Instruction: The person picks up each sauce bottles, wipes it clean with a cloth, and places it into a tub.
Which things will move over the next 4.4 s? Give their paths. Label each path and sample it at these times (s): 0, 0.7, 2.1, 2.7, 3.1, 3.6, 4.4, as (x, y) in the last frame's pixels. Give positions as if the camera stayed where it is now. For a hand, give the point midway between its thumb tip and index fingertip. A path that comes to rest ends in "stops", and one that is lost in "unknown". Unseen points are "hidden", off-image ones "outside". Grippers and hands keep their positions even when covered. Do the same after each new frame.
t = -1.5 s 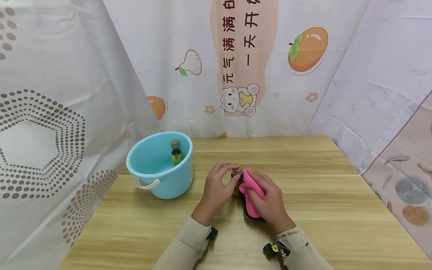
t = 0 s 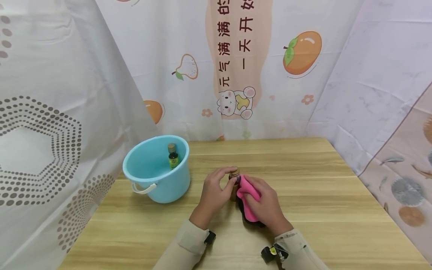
brown sauce bottle with gold cap: (234, 188) (235, 189) (234, 189) (233, 188) (232, 184) (222, 165) (199, 137)
left hand: (235, 175) (239, 176) (238, 177) (235, 175) (233, 168) (220, 146) (193, 111)

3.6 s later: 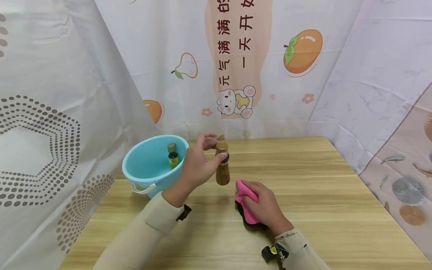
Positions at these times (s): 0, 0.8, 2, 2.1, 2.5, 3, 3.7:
brown sauce bottle with gold cap: (222, 164) (199, 136) (178, 147) (179, 149) (178, 155) (179, 158) (180, 158)
left hand: (220, 145) (193, 110) (174, 126) (176, 129) (177, 140) (177, 147) (177, 151)

